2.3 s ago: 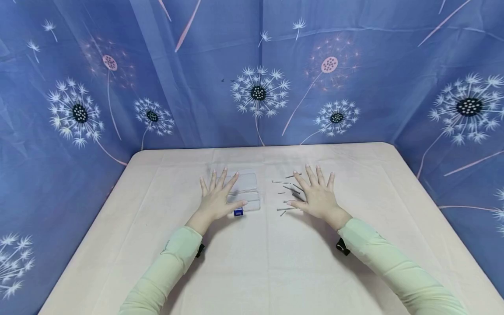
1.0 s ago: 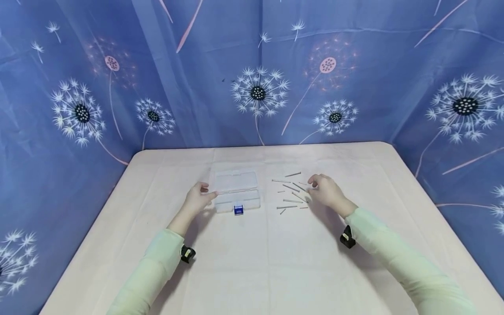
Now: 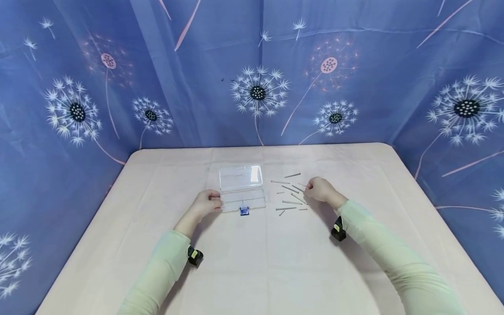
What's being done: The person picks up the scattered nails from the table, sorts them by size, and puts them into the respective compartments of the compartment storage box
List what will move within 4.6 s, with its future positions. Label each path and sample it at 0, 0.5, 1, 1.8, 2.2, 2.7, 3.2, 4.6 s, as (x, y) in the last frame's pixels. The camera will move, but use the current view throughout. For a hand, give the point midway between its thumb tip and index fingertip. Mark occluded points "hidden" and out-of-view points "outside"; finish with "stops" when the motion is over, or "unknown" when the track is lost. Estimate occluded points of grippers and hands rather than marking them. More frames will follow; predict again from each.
long steel nail: (298, 187) (300, 188) (301, 186) (265, 184) (252, 187) (244, 195) stops
right hand: (310, 193) (312, 192) (311, 184) (276, 181) (261, 183) (258, 185) (275, 186) (279, 212)

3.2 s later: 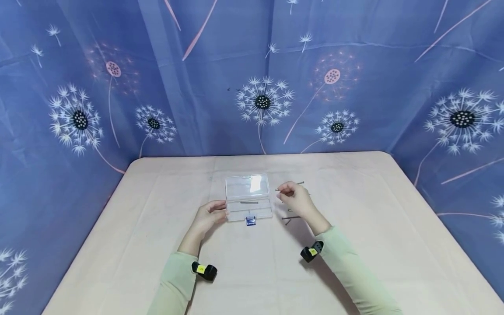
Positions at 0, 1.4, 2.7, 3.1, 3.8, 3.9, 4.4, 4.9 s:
long steel nail: (291, 217) hidden (295, 216) (299, 217) (283, 198) (280, 197) (263, 196) (251, 198)
right hand: (281, 193) (285, 220) (292, 207) (303, 206) (294, 197) (291, 197) (274, 194) (262, 195)

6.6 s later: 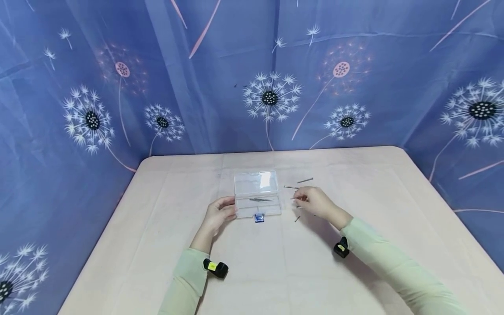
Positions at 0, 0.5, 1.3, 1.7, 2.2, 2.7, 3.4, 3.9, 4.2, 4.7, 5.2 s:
long steel nail: (305, 207) (305, 207) (305, 209) (306, 208) (306, 206) (302, 204) (293, 196) (282, 191) (272, 189) (264, 194) (266, 197)
right hand: (298, 200) (312, 209) (315, 211) (316, 208) (316, 207) (312, 203) (302, 194) (290, 189) (280, 186) (269, 190) (277, 188)

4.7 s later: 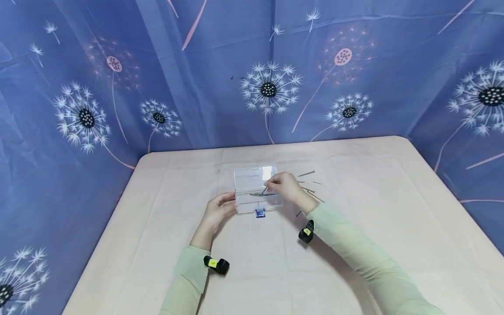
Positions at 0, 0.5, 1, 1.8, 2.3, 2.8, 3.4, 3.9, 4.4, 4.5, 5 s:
long steel nail: (305, 188) (305, 188) (305, 188) (305, 188) (306, 190) (306, 191) (306, 188) (303, 180) (286, 180) (285, 181) (272, 185)
right hand: (269, 185) (277, 183) (296, 179) (314, 191) (319, 196) (318, 197) (318, 188) (314, 181) (299, 179) (297, 178) (283, 180)

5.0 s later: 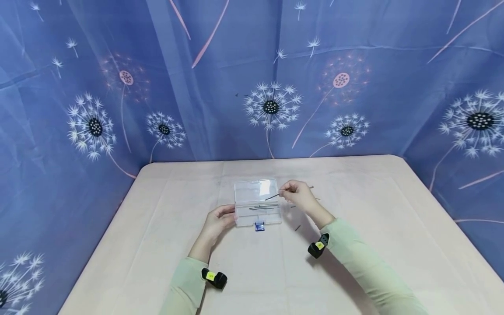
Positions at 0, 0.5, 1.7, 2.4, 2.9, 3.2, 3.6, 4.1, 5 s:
long steel nail: (272, 197) (259, 204) (258, 207) hidden hidden hidden hidden hidden hidden
long steel nail: (312, 210) (312, 210) (312, 210) (312, 210) (310, 212) (310, 211) (312, 210) (314, 207) (297, 200)
right hand: (283, 192) (269, 199) (287, 197) (317, 210) (322, 216) (322, 214) (324, 211) (325, 207) (308, 197)

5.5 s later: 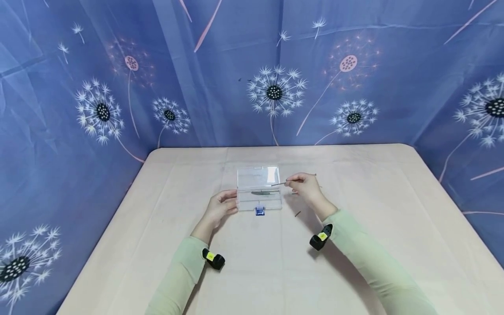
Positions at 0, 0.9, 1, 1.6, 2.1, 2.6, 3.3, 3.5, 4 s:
long steel nail: (278, 184) (262, 190) (262, 190) (265, 193) hidden hidden hidden hidden hidden
right hand: (290, 182) (272, 187) (271, 187) (280, 182) (306, 170) (320, 175) (321, 176) (322, 176) (327, 176)

